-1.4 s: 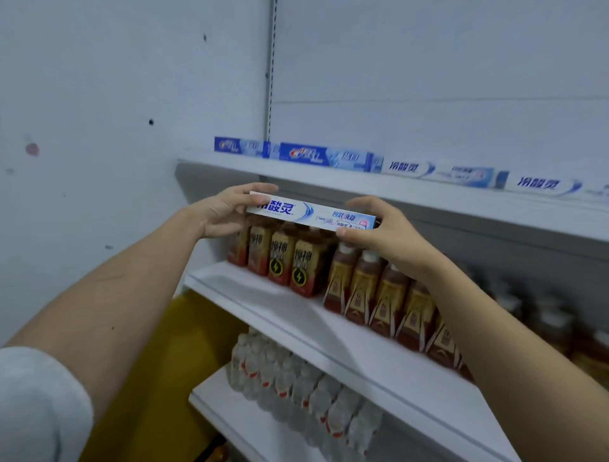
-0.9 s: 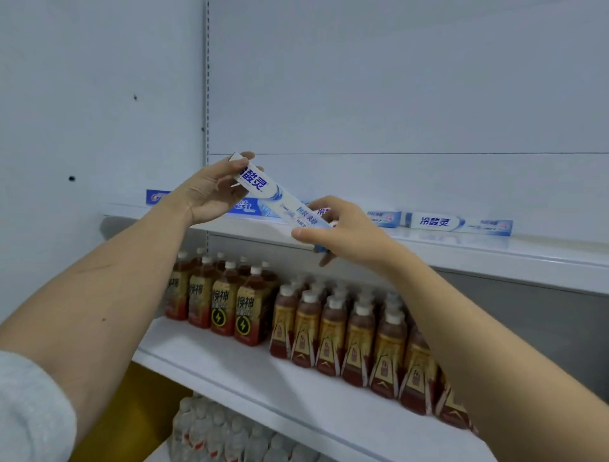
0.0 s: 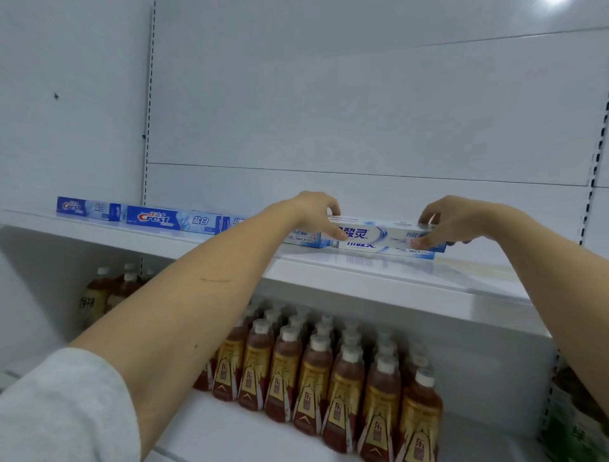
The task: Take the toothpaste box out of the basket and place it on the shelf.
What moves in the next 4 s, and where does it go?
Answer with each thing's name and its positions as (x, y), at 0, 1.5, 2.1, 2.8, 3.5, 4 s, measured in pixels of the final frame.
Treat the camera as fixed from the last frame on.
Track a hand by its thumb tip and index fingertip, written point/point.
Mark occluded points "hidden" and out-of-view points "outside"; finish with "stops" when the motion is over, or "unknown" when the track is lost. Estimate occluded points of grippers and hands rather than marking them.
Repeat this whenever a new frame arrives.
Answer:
white and blue toothpaste box: (383, 234) (400, 255) hidden hidden hidden hidden
left hand: (346, 236)/(338, 216) (195, 169)/(198, 184) outside outside outside outside
right hand: (413, 246)/(421, 228) (270, 168)/(272, 177) (20, 243)/(10, 248) outside outside outside

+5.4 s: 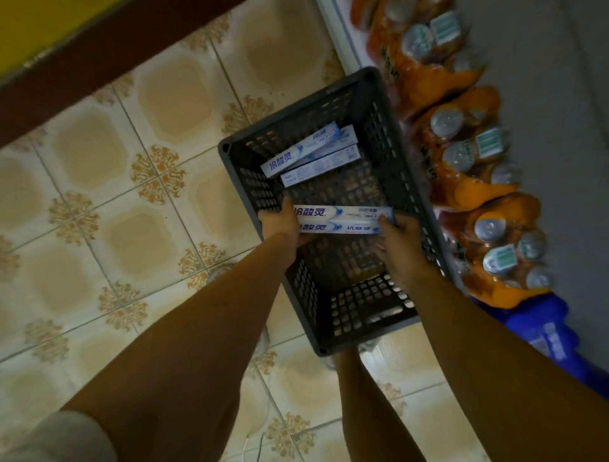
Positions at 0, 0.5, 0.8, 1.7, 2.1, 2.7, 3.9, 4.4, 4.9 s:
white and blue toothpaste box: (341, 219) (340, 293) hidden hidden hidden hidden hidden hidden hidden
left hand: (288, 197)/(278, 209) (156, 263)/(184, 208) unknown
right hand: (378, 218)/(377, 220) (543, 312)/(506, 298) unknown

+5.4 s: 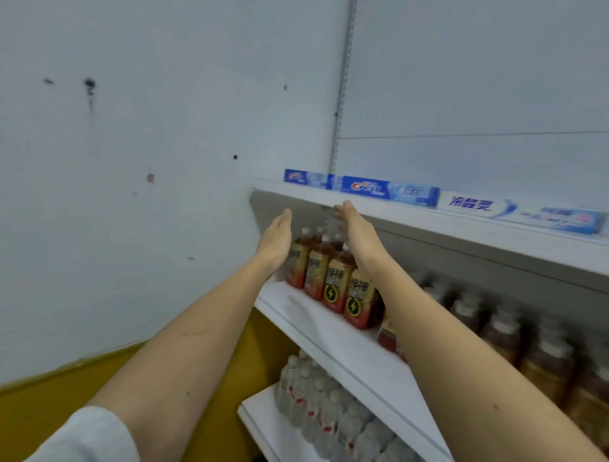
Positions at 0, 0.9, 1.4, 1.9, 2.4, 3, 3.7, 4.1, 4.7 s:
white and blue toothpaste box: outside outside outside outside outside outside outside outside (289, 459)
left hand: (287, 209)/(285, 213) outside outside outside outside outside outside outside (254, 414)/(264, 436)
right hand: (345, 200)/(336, 203) outside outside outside outside outside outside outside (320, 444)/(324, 441)

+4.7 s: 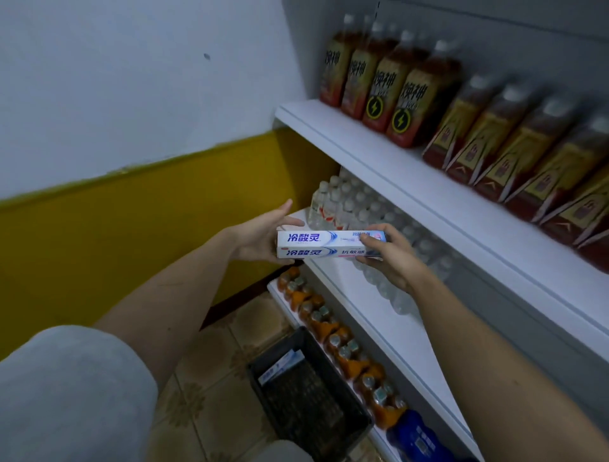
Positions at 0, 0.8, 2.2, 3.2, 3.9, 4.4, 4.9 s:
white and blue toothpaste box: (331, 244) outside hidden hidden hidden hidden hidden
left hand: (299, 209)/(308, 229) outside outside outside (250, 184)/(253, 188) (276, 294)/(274, 302) (288, 364)/(287, 365)
right hand: (360, 236)/(363, 235) outside outside outside (288, 173)/(282, 177) (298, 281)/(293, 292) (299, 350)/(294, 357)

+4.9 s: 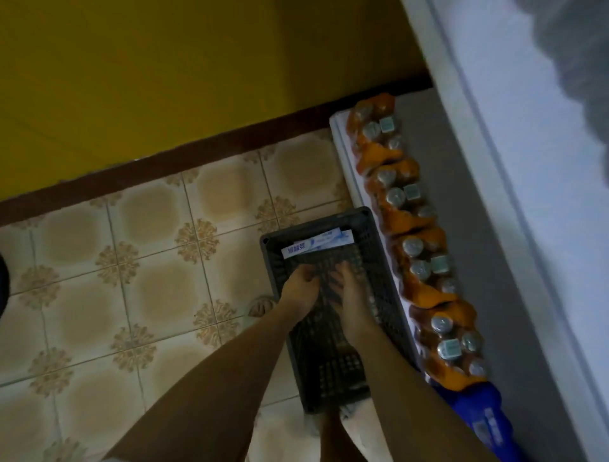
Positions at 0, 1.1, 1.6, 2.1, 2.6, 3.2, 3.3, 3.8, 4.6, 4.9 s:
white and blue toothpaste box: (311, 243) (334, 267) (351, 275) (405, 302) hidden hidden hidden hidden hidden hidden
left hand: (317, 273)/(317, 271) (309, 267)/(317, 249) (318, 289)/(321, 270) (313, 327)/(342, 292) (347, 295)/(435, 219) unknown
right hand: (342, 263)/(332, 265) (324, 259)/(320, 262) (343, 274)/(347, 267) (432, 289)/(436, 276) unknown

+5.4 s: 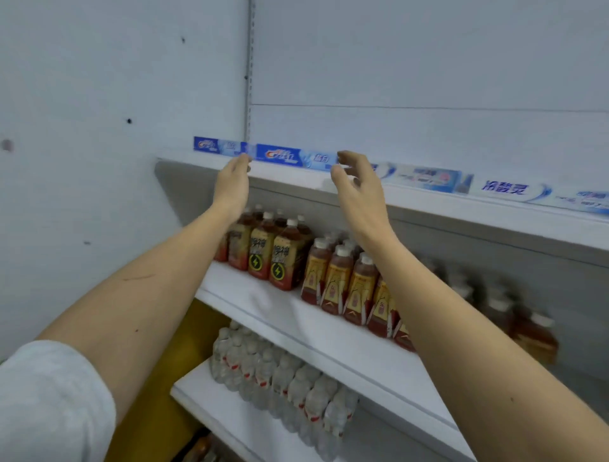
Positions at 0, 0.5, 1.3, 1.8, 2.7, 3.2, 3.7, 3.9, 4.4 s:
white and blue toothpaste box: outside outside outside outside outside outside outside outside (219, 407)
left hand: (244, 156)/(255, 162) (185, 319)/(197, 321) outside outside outside unknown
right hand: (336, 167)/(336, 155) (212, 337)/(211, 328) outside outside outside unknown

